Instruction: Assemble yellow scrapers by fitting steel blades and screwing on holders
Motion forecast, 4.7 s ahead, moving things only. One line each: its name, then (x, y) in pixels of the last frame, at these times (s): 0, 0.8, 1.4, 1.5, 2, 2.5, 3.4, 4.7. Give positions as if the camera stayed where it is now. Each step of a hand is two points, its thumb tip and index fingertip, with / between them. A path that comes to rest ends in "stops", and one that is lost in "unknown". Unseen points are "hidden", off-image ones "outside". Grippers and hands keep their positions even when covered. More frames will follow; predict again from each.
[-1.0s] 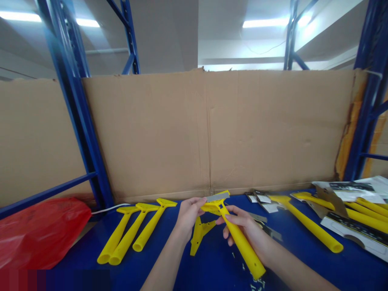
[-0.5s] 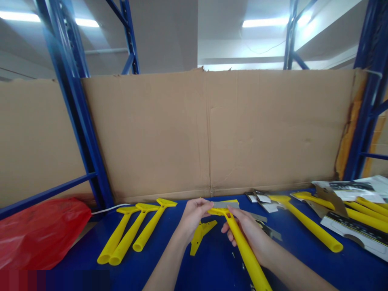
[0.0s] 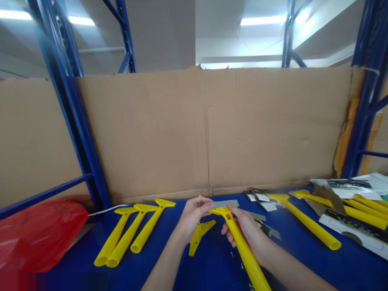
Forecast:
yellow scraper handle: (242, 247) (241, 243) (239, 241) (238, 240) (237, 242) (235, 240) (244, 254) (234, 244)
yellow blade holder plate: (223, 205) (223, 209) (226, 207) (225, 207) (226, 207) (226, 204) (213, 197) (219, 203)
left hand: (217, 203)/(214, 202) (219, 201)/(216, 208) (219, 201)/(216, 209) (218, 201)/(215, 209) (216, 199)/(214, 206) (219, 195)/(215, 206) (215, 194)/(207, 186) (220, 202)/(218, 197)
right hand: (227, 203)/(223, 212) (229, 202)/(227, 214) (230, 204)/(228, 214) (229, 204)/(227, 214) (226, 202)/(227, 214) (224, 198)/(228, 211) (226, 202)/(229, 214) (222, 211)/(222, 214)

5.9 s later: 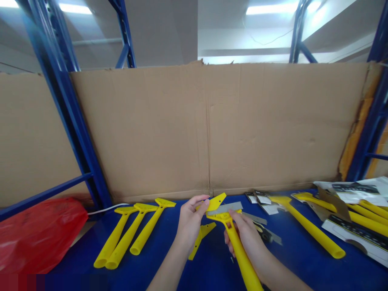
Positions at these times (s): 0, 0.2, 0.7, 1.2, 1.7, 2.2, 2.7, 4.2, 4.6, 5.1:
yellow blade holder plate: (213, 203) (205, 201) (216, 204) (219, 209) hidden hidden hidden hidden (202, 197) (217, 208)
left hand: (213, 199)/(210, 197) (204, 195)/(201, 195) (218, 200)/(219, 209) (222, 209)/(220, 214) (219, 207)/(221, 213) (219, 209)/(219, 214) (221, 208)/(221, 214) (222, 208)/(220, 213) (206, 198)/(202, 193) (219, 206)/(218, 204)

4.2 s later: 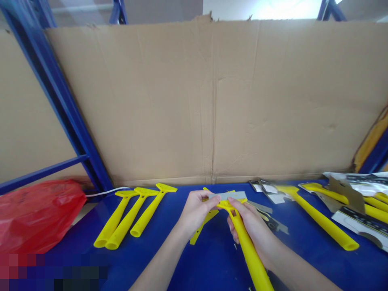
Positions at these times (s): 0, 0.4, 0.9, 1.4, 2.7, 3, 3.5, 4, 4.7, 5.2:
steel scraper blade: (229, 196) (227, 197) (230, 198) (233, 199) (224, 196) (224, 196) (226, 194) (226, 193) (226, 193) (233, 189)
yellow blade holder plate: hidden (205, 183) (221, 195) (226, 199) (224, 202) (224, 203) (226, 201) (227, 200) (227, 200) (234, 195)
left hand: (226, 195)/(224, 200) (209, 184)/(204, 179) (223, 193)/(221, 191) (228, 197)/(226, 195) (222, 198)/(221, 197) (222, 199)/(219, 198) (213, 188)/(217, 189) (213, 195)/(218, 190) (221, 202)/(217, 191) (220, 199)/(217, 202)
right hand: (227, 198)/(230, 209) (227, 199)/(230, 211) (227, 200)/(227, 212) (231, 204)/(229, 215) (223, 200)/(226, 210) (223, 201)/(226, 210) (227, 199)/(228, 208) (227, 197)/(227, 207) (228, 200)/(228, 206) (234, 196)/(237, 202)

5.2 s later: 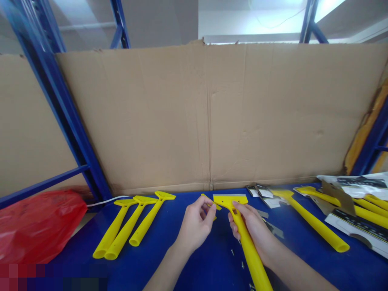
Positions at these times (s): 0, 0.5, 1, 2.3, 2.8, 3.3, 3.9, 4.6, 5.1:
yellow scraper handle: (247, 242) (253, 239) (252, 239) (242, 245) (242, 244) (242, 248) (250, 241) (262, 241) (209, 176)
steel scraper blade: (230, 196) (236, 192) (235, 192) (224, 199) (221, 201) (219, 205) hidden hidden (215, 201)
yellow blade holder plate: (230, 201) (237, 197) (235, 198) (226, 206) (223, 208) (220, 212) (228, 204) (220, 200) (214, 198)
left hand: (217, 205)/(215, 209) (245, 264)/(255, 268) (244, 271)/(259, 277) (221, 206)/(216, 205) (219, 210)/(213, 201) (217, 218)/(212, 207) (215, 216)/(221, 206) (218, 216)/(225, 212) (208, 204)/(210, 204)
right hand: (231, 202)/(234, 208) (237, 198)/(239, 203) (235, 200)/(238, 204) (225, 206)/(227, 213) (224, 205)/(227, 213) (222, 212)/(222, 216) (230, 204)/(227, 213) (231, 207)/(233, 225) (231, 218)/(233, 221)

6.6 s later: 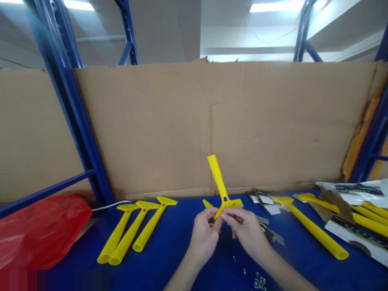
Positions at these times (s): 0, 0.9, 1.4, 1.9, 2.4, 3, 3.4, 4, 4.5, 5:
yellow scraper handle: (219, 183) (220, 184) (208, 181) (199, 183) (200, 184) (205, 184) stops
steel scraper blade: hidden hidden (223, 205) (210, 203) (210, 206) (213, 208) (212, 208) (211, 208) hidden hidden
yellow blade holder plate: (229, 207) (228, 208) (219, 204) (208, 201) (209, 204) stops
cream and black screwdriver: (260, 227) (260, 227) (260, 227) (250, 216) (245, 226) (243, 226) (241, 223) stops
left hand: (227, 214)/(225, 218) (227, 217)/(225, 219) (216, 210)/(214, 210) (206, 207)/(205, 207) (207, 209)/(207, 209) (208, 211)/(209, 212) (208, 211)/(208, 211) (205, 212)/(206, 211) stops
right hand: (219, 213)/(218, 218) (224, 213)/(228, 218) (238, 205)/(239, 208) (253, 216)/(248, 213) (246, 226)/(236, 221) (243, 227)/(232, 222) (243, 223)/(245, 216) (245, 215)/(242, 211) (246, 219)/(242, 205) (248, 223)/(244, 208)

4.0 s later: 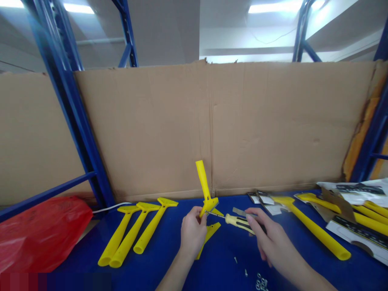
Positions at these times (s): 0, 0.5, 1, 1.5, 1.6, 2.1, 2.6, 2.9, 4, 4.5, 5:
right hand: (246, 216)/(243, 212) (247, 220)/(243, 206) (248, 224)/(245, 209) (247, 222)/(249, 205) (247, 218)/(248, 207) (246, 222)/(249, 207) (246, 220)/(250, 208) (246, 217)/(248, 210) (247, 219)/(249, 205) (249, 215)/(251, 203) (248, 221)/(248, 204)

